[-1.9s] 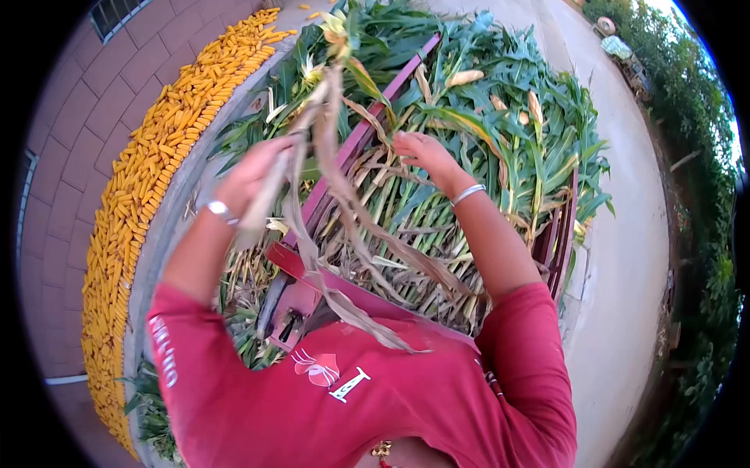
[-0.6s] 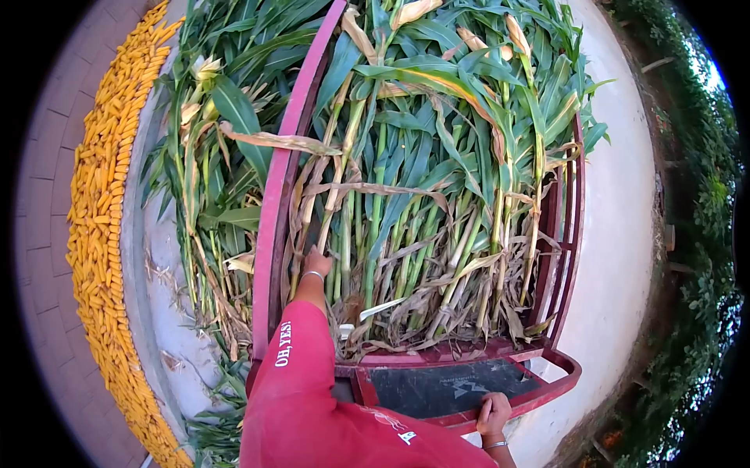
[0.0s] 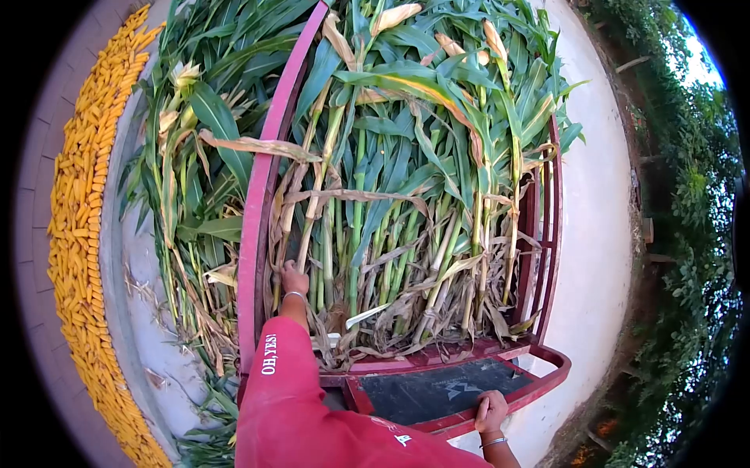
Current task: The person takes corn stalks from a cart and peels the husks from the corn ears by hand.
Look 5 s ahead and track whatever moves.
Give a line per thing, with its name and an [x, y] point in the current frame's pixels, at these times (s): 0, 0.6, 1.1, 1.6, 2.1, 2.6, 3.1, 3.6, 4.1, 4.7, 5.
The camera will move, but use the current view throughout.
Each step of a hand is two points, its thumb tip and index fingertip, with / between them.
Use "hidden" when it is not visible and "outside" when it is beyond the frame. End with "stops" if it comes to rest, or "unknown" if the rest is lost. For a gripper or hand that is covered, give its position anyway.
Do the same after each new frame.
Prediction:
leafy green corn stalk: [334, 123] [342, 97] [435, 106] [523, 342] [519, 393] [511, 361] [536, 395] [503, 451] [488, 448] hidden hidden
ear of corn: [397, 16] [393, 0] outside [579, 175] [574, 328] [539, 240] hidden [565, 403] outside outside outside
left hand: [305, 272]/[295, 261] [308, 249]/[302, 250] [462, 300]/[462, 313] [525, 442]/[522, 447] [520, 361]/[512, 354] [513, 308]/[508, 298] [620, 390]/[610, 384] outside/[493, 462] [482, 467]/[488, 456] unknown
right hand: [488, 397]/[483, 400] [486, 398]/[482, 401] [494, 403]/[489, 407] [522, 400]/[508, 398] outside outside [494, 461]/[499, 453] outside/[622, 453] unknown

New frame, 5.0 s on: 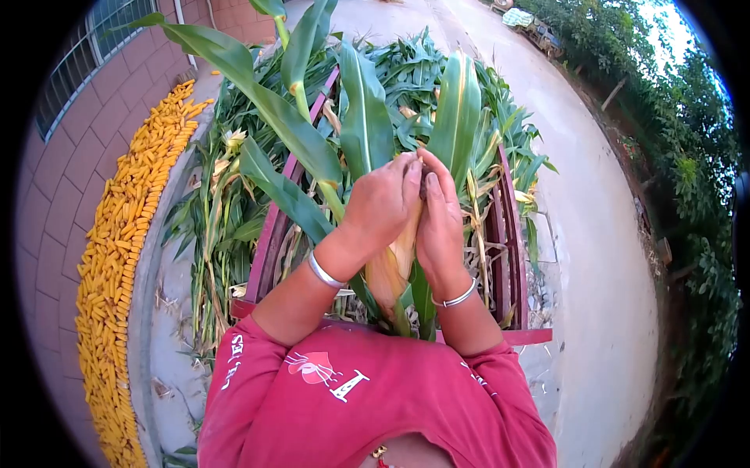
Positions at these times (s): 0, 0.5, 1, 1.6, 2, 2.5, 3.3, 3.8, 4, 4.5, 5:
ear of corn: [398, 240] [386, 226] [392, 229] [402, 227] [404, 219] [403, 216] [401, 206] [426, 208] [406, 213] [406, 206] [411, 199]
left hand: [416, 167]/[415, 163] [369, 155]/[394, 148] [386, 182]/[391, 166] [397, 180]/[403, 191] [364, 272]/[362, 290] [423, 167]/[421, 160] [392, 156]/[408, 164] [363, 226]/[368, 245] [337, 261]/[348, 277] [358, 244]/[369, 260] [363, 243]/[372, 261]
right hand: [436, 175]/[422, 155] [418, 168]/[410, 154] [404, 167]/[403, 158] [427, 169]/[420, 158] [427, 169]/[425, 158] [425, 174]/[423, 156] [402, 181]/[426, 157] [426, 183]/[434, 176] [404, 188]/[414, 178] [421, 176]/[431, 158] [439, 180]/[433, 157]

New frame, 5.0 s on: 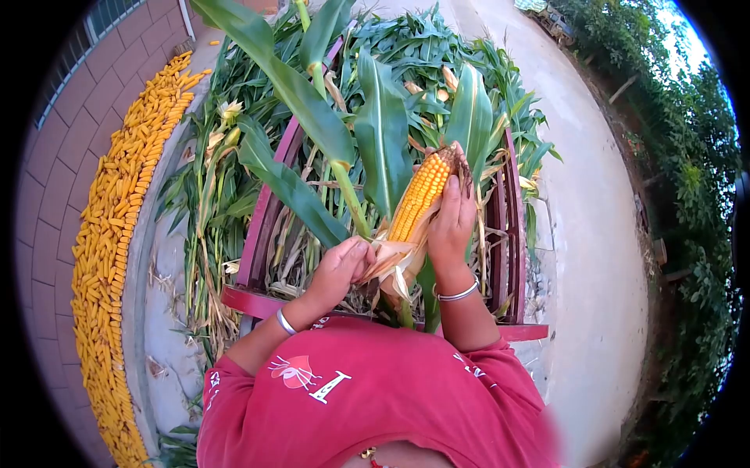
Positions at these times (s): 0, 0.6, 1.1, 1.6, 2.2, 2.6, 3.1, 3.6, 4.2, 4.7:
ear of corn: [421, 197] [425, 201] [390, 212] [422, 213] [429, 215] [415, 221] [420, 222] [431, 221] [415, 225] [388, 222]
left hand: [364, 243]/[372, 262] [399, 272]/[390, 223] [356, 270]/[361, 247] [376, 268]/[383, 245] [352, 305]/[355, 292] [352, 307]/[353, 292] [351, 306]/[345, 293] [346, 311]/[340, 279] [444, 210]/[431, 167] [427, 212]/[413, 189]
right hand: [456, 179]/[450, 150] [465, 188]/[462, 175] [424, 314]/[419, 301] [422, 217]/[446, 168] [424, 203]/[441, 178] [459, 157]/[405, 166] [462, 154]/[434, 165] [467, 151]/[454, 161] [460, 162]/[449, 170] [410, 295]/[416, 301]

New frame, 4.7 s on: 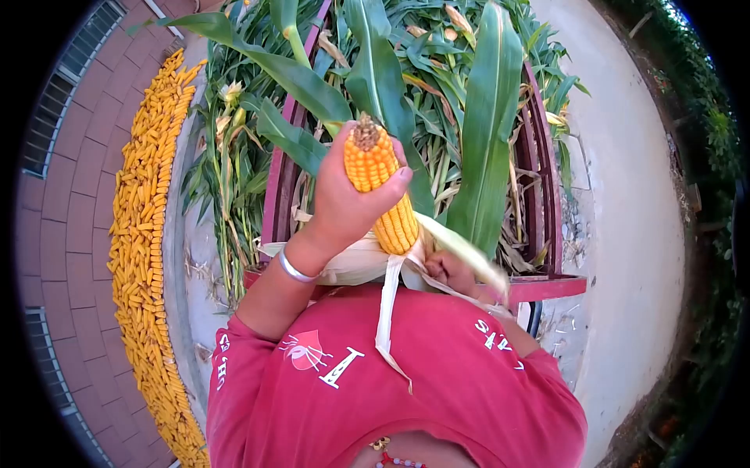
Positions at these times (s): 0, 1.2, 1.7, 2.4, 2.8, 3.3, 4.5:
leafy green corn stalk: [333, 129] [337, 112] [340, 120] [328, 149] [326, 133] [310, 136] [248, 151]
ear of corn: [380, 187] [377, 193] [396, 183] [397, 214] [386, 189] [405, 179] [325, 280]
left hand: [411, 175]/[391, 148] [421, 182]/[402, 139] [426, 176]/[403, 136] [425, 211]/[408, 166] [405, 144]/[402, 143] [442, 123]/[436, 145] [392, 343]/[397, 319]
right hand: [423, 264]/[431, 270] [425, 236]/[418, 222] [466, 265]/[466, 227] [386, 274]/[391, 218] [378, 261]/[392, 212] [375, 257]/[393, 222] [375, 265]/[364, 225]

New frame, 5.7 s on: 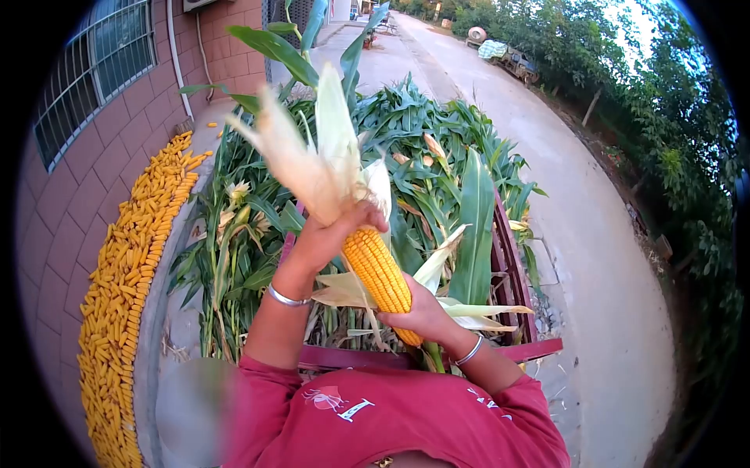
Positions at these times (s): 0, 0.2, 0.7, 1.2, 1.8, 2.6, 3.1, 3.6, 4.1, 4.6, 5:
ear of corn: [381, 278] [379, 275] [400, 256] [375, 274] [393, 283] [391, 250] [405, 251] [367, 220] [386, 254] [350, 224] [343, 221]
bunch of pale corn husks: [307, 164] [288, 161] [243, 176] [289, 212] [310, 217] [289, 174] [309, 155] [282, 131] [277, 163] [251, 146] [236, 151]
left hand: [367, 202]/[376, 211] [322, 172]/[326, 220] [276, 166]/[291, 193] [325, 239]/[346, 226] [358, 272]/[373, 240] [310, 171]/[326, 189] [340, 156]/[338, 200] [309, 122]/[316, 149] [304, 159]/[328, 188] [282, 132]/[289, 165] [270, 135]/[279, 166]
right hand: [381, 317]/[384, 277] [380, 317]/[379, 280] [396, 294]/[384, 269] [394, 306]/[391, 266] [422, 306]/[411, 273] [421, 280]/[419, 242] [431, 287]/[417, 256] [369, 251]/[391, 229] [400, 304]/[382, 280] [354, 260]/[372, 232] [353, 252]/[372, 224]

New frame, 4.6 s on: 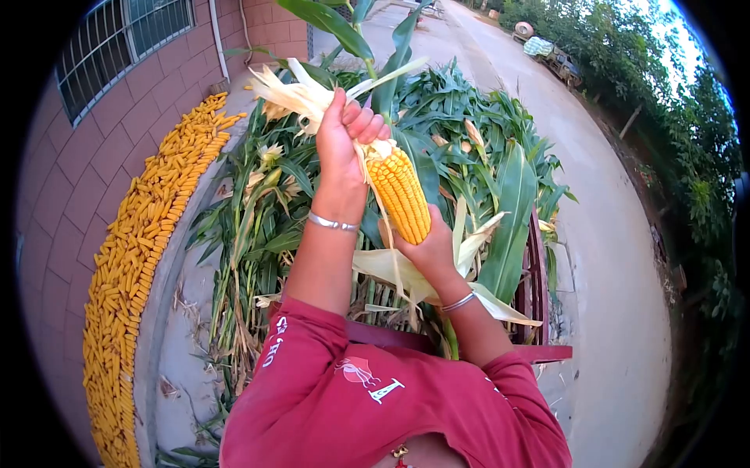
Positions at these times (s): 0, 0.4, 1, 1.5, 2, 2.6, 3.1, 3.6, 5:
ear of corn: [398, 194] [391, 190] [412, 193] [436, 224] [403, 181] [388, 196] [402, 208] [387, 213] [347, 196]
bunch of pale corn husks: [305, 99] [288, 102] [311, 121] [347, 127] [294, 75] [277, 85] [290, 97] [325, 84] [275, 79]
left hand: [340, 90]/[344, 124] [327, 90]/[333, 123] [363, 127]/[373, 134] [415, 177]/[402, 197] [335, 62]/[337, 103] [325, 76]/[327, 108] [335, 100]/[337, 146] [361, 89]/[360, 121] [309, 80]/[308, 110]
right hand: [394, 232]/[417, 206] [394, 224]/[417, 198] [436, 227]/[448, 187] [456, 255]/[457, 219] [388, 231]/[406, 206] [386, 240]/[412, 196] [417, 263]/[408, 221] [370, 245]/[377, 219] [330, 229]/[347, 207]

